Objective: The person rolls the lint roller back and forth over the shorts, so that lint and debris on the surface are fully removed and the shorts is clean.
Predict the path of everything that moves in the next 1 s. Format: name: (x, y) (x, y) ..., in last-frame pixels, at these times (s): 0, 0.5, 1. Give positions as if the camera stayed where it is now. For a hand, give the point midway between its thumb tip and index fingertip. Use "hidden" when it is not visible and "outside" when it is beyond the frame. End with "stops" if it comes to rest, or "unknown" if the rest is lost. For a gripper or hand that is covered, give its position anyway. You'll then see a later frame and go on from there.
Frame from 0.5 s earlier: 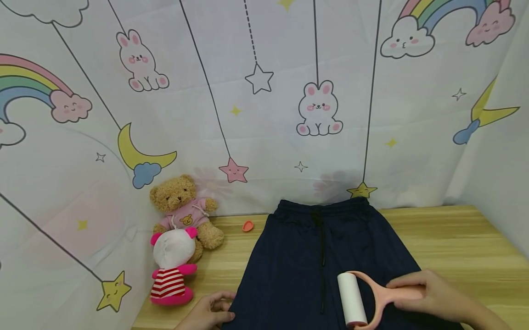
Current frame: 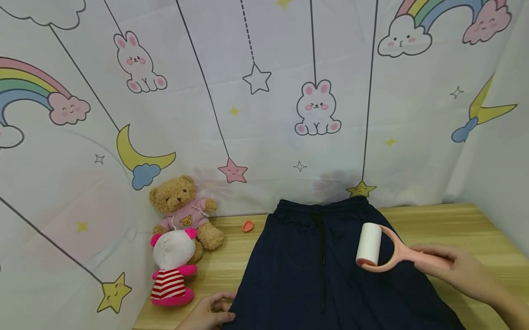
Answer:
pink lint roller with white roll: (400, 251) (420, 219) hidden
right hand: (405, 252) (421, 228) unknown

